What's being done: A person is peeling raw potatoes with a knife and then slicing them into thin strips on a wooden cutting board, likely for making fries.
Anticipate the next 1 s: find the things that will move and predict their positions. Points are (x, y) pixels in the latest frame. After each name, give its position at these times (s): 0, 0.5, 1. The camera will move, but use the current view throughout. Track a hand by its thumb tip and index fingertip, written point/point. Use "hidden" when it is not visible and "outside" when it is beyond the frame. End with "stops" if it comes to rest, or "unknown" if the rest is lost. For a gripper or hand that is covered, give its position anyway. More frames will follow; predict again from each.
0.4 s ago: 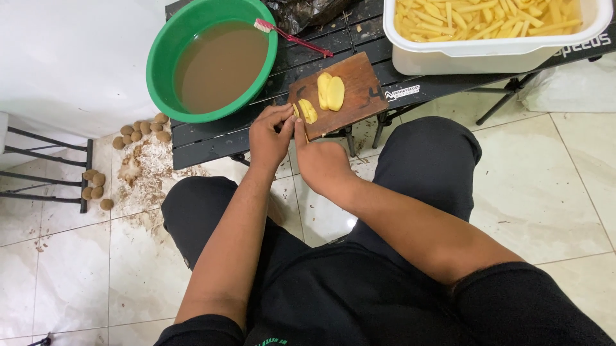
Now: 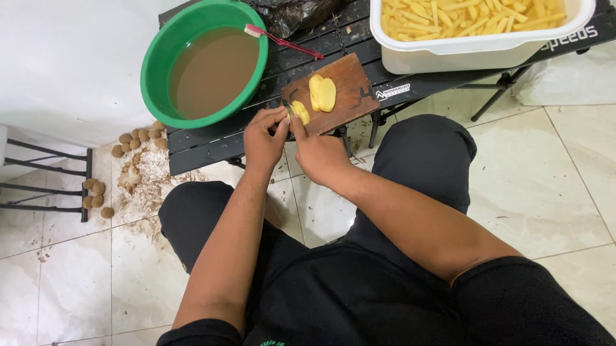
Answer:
knife with orange handle: (293, 115) (319, 101) (338, 82)
bunch of cut potato strips: (300, 112) (307, 117) (344, 83)
left hand: (286, 120)/(286, 109) (298, 103)/(296, 91) (341, 93)/(332, 87)
right hand: (301, 147)/(298, 117) (325, 131)/(319, 92) (344, 104)/(340, 70)

